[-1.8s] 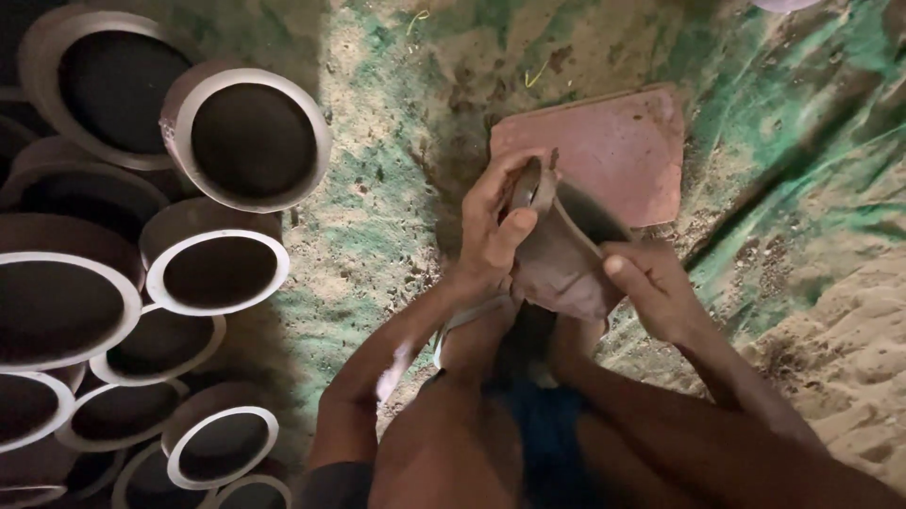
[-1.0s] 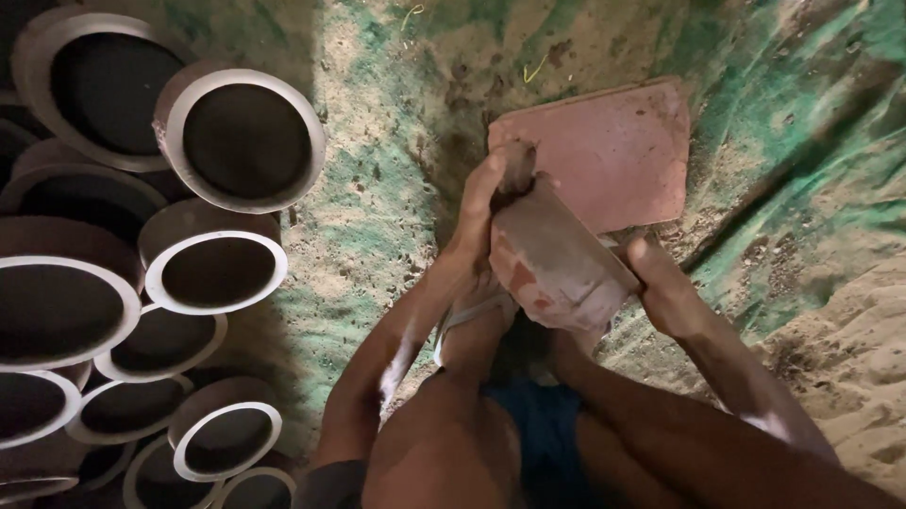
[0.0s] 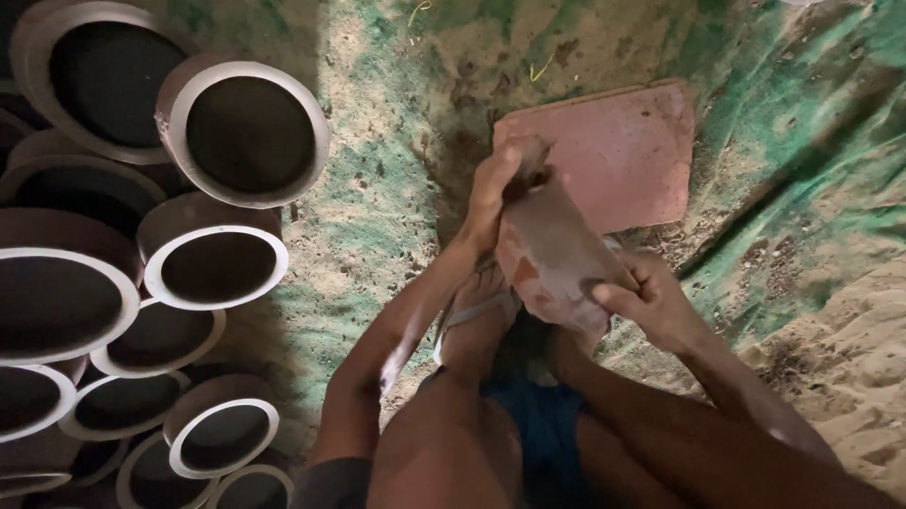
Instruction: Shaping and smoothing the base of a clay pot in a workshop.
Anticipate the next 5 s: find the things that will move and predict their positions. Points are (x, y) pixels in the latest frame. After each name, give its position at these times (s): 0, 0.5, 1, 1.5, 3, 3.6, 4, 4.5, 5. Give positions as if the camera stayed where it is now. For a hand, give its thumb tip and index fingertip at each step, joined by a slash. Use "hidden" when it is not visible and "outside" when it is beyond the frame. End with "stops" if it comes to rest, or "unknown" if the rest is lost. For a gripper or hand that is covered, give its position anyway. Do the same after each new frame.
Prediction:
brown clay pot: (563, 259) (647, 187) (625, 193) (608, 196) (609, 189) (567, 231) (560, 240) (580, 238) (582, 223)
small ring-shaped scraper: (529, 164) (511, 137) (531, 164) (542, 182) (489, 231) (521, 154) (511, 159) (577, 261) (599, 256)
left hand: (508, 149)/(544, 144) (496, 139)/(516, 117) (524, 160)/(535, 141) (564, 196)/(558, 158) (508, 245)/(502, 208) (496, 152)/(521, 162) (478, 155)/(536, 149) (593, 284)/(579, 200) (630, 285)/(610, 212)
right hand: (595, 288)/(586, 286) (581, 213)/(610, 223) (614, 180)/(635, 152) (596, 164)/(588, 142) (561, 227)/(598, 174) (641, 262)/(628, 282) (622, 256)/(610, 283) (640, 213)/(619, 269) (636, 216)/(608, 257)

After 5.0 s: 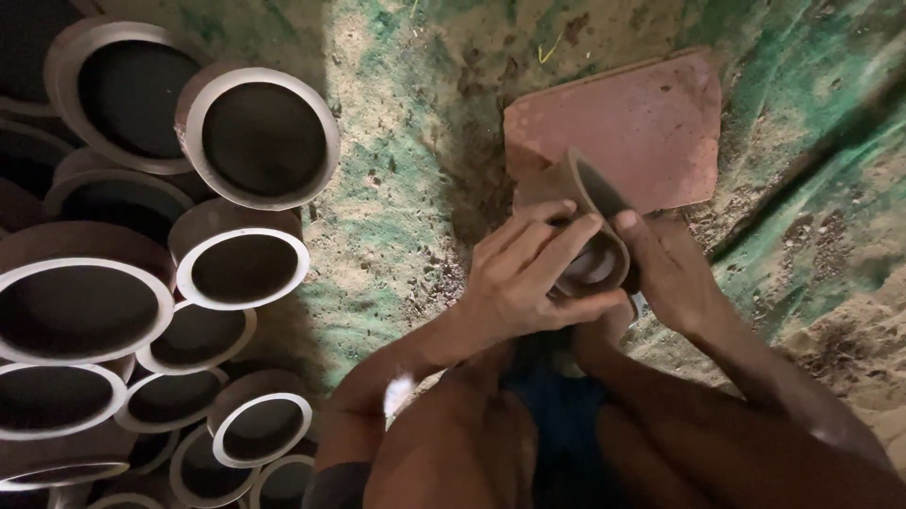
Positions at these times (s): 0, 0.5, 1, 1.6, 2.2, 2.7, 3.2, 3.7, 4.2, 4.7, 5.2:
brown clay pot: (578, 223) (577, 223) (586, 226) (579, 239) (586, 239) (610, 232) (608, 235) (604, 226) (602, 232) (603, 232) (584, 240)
small ring-shaped scraper: (587, 260) (580, 258) (577, 261) (541, 279) (525, 295) (579, 294) (545, 297) (612, 350) (596, 301) (560, 291) (477, 165)
left hand: (622, 288)/(595, 216) (614, 292)/(585, 214) (605, 290)/(583, 222) (567, 323)/(553, 244) (545, 325)/(536, 262) (605, 325)/(588, 251) (575, 327)/(563, 265) (609, 401)/(634, 333) (613, 347)/(614, 268) (585, 326)/(591, 248) (493, 178)/(517, 152)
right hand: (631, 214)/(607, 257) (635, 212)/(619, 268) (629, 219)/(623, 262) (620, 228)/(628, 278) (656, 221)/(651, 258) (682, 221)/(661, 259) (675, 221)/(646, 261) (691, 202)/(623, 220) (671, 217)/(627, 265) (671, 209)/(626, 258) (640, 253)/(618, 271)

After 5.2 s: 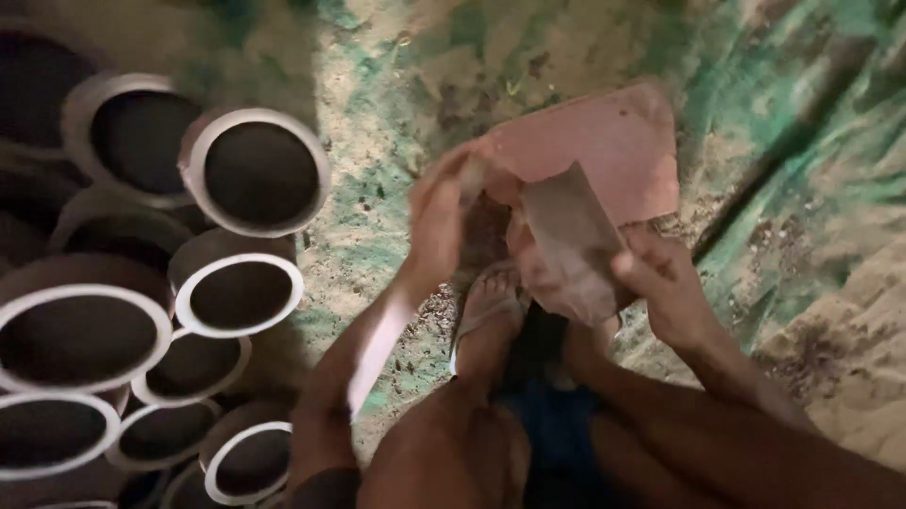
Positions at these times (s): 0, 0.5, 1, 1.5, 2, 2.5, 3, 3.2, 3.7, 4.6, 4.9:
brown clay pot: (569, 245) (550, 266) (563, 267) (570, 259) (564, 255) (553, 267) (558, 247) (559, 252) (567, 258) (557, 279) (559, 302)
small ring-shaped scraper: (467, 177) (525, 168) (518, 243) (512, 310) (475, 274) (523, 176) (569, 293) (540, 292) (533, 285) (505, 190) (594, 278)
left hand: (481, 188)/(504, 164) (505, 155)/(547, 148) (544, 267)/(537, 193) (545, 341)/(534, 272) (497, 262)/(505, 222) (507, 160)/(552, 164) (590, 335)/(577, 261) (561, 334)/(555, 271) (558, 328)/(559, 256) (517, 200)/(529, 154) (584, 325)/(626, 246)
right hand: (622, 255)/(603, 274) (576, 313)/(572, 308) (616, 262)/(584, 293) (626, 246)/(594, 274) (599, 276)/(580, 277) (581, 303)/(576, 299) (619, 249)/(599, 312) (613, 250)/(606, 299) (628, 251)/(594, 283) (642, 258)/(583, 280) (659, 257)/(580, 254)

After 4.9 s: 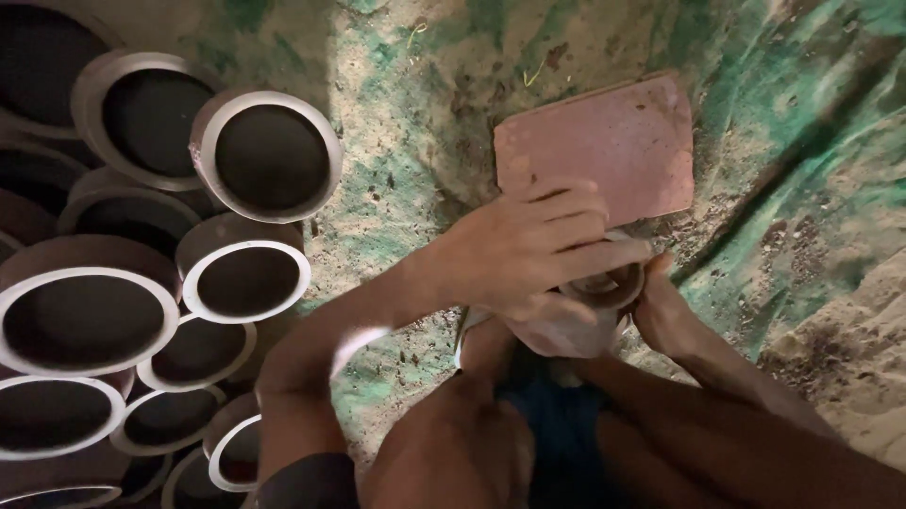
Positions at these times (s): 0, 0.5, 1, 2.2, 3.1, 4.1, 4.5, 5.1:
brown clay pot: (563, 300) (547, 283) (551, 284) (565, 287) (568, 305) (549, 259) (558, 246) (566, 242)
small ring-shaped scraper: (604, 276) (489, 202) (543, 174) (533, 242) (601, 269) (526, 162) (576, 275) (568, 275)
left hand: (592, 324)/(639, 243) (504, 257)/(531, 189) (509, 155)/(556, 151) (545, 290)/(570, 213) (573, 326)/(642, 251) (505, 160)/(543, 142) (600, 321)/(582, 228) (597, 307)/(573, 239)
right hand: (669, 256)/(585, 251) (632, 261)/(580, 272) (624, 305)/(635, 324) (663, 267)/(585, 284) (669, 265)/(586, 285) (595, 273)/(589, 309) (627, 240)/(599, 293) (623, 247)/(593, 290)

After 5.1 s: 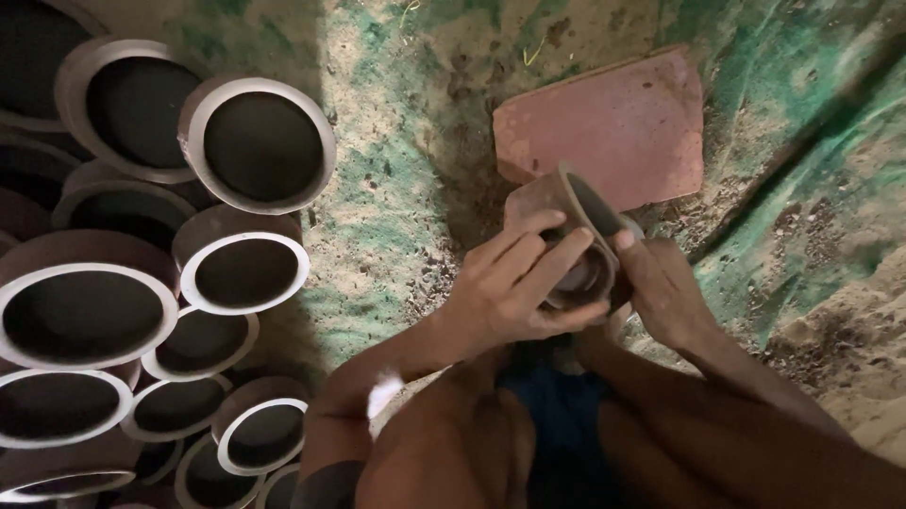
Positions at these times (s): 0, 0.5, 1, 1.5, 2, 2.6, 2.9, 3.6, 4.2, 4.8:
brown clay pot: (571, 233) (569, 228) (585, 229) (602, 218) (598, 222) (606, 228) (605, 239) (607, 235) (602, 244) (590, 247)
small ring-shaped scraper: (575, 271) (584, 267) (568, 274) (545, 291) (516, 295) (579, 270) (529, 281) (571, 242) (530, 229) (493, 151)
left hand: (605, 304)/(580, 235) (622, 305)/(595, 229) (595, 298)/(579, 238) (564, 328)/(554, 255) (546, 322)/(539, 256) (611, 305)/(591, 232) (550, 316)/(540, 257) (596, 293)/(599, 200) (538, 245)/(533, 153) (468, 150)/(517, 134)
right hand: (631, 239)/(598, 282) (636, 228)/(603, 280) (632, 232)/(625, 287) (659, 224)/(646, 270) (689, 201)/(652, 249) (669, 214)/(645, 252) (694, 208)/(652, 225) (683, 211)/(649, 248) (684, 228)/(649, 255) (667, 270)/(641, 281)

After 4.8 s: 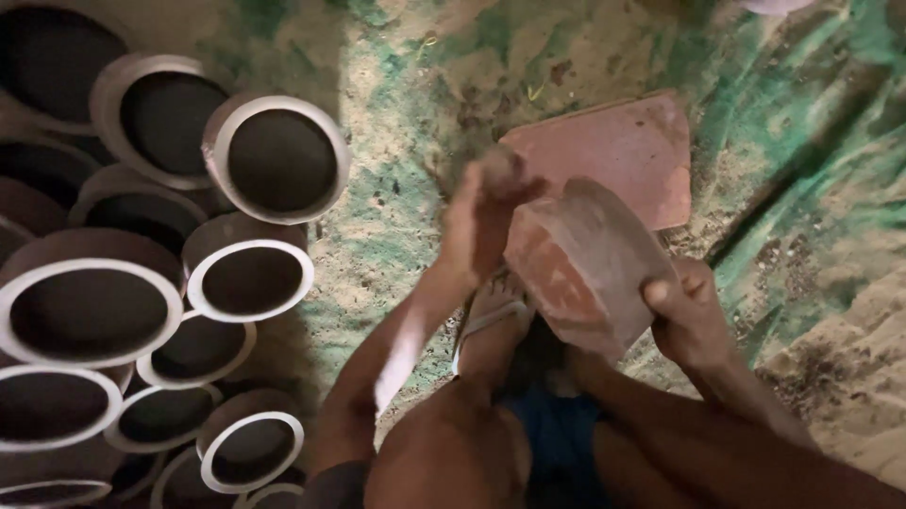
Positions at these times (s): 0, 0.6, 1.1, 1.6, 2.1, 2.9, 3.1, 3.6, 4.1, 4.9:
brown clay pot: (589, 266) (566, 269) (580, 265) (618, 243) (625, 230) (618, 224) (613, 229) (609, 245) (602, 249) (599, 241)
small ring-shaped scraper: (500, 175) (535, 180) (530, 165) (515, 173) (507, 185) (542, 282) (495, 169) (520, 137) (509, 144) (528, 156)
left hand: (477, 174)/(521, 161) (519, 188)/(551, 153) (512, 180)/(540, 141) (490, 172)/(525, 148) (468, 175)/(518, 160) (568, 309)/(561, 223) (474, 156)/(513, 144) (486, 134)/(539, 131) (469, 129)/(529, 122) (493, 136)/(541, 131)
right hand: (661, 288)/(637, 299) (593, 303)/(589, 309) (639, 273)/(610, 287) (720, 238)/(668, 202) (723, 241)/(672, 193) (706, 222)/(653, 193) (701, 261)/(650, 206) (679, 271)/(647, 209) (682, 260)/(650, 205) (686, 231)/(635, 206)

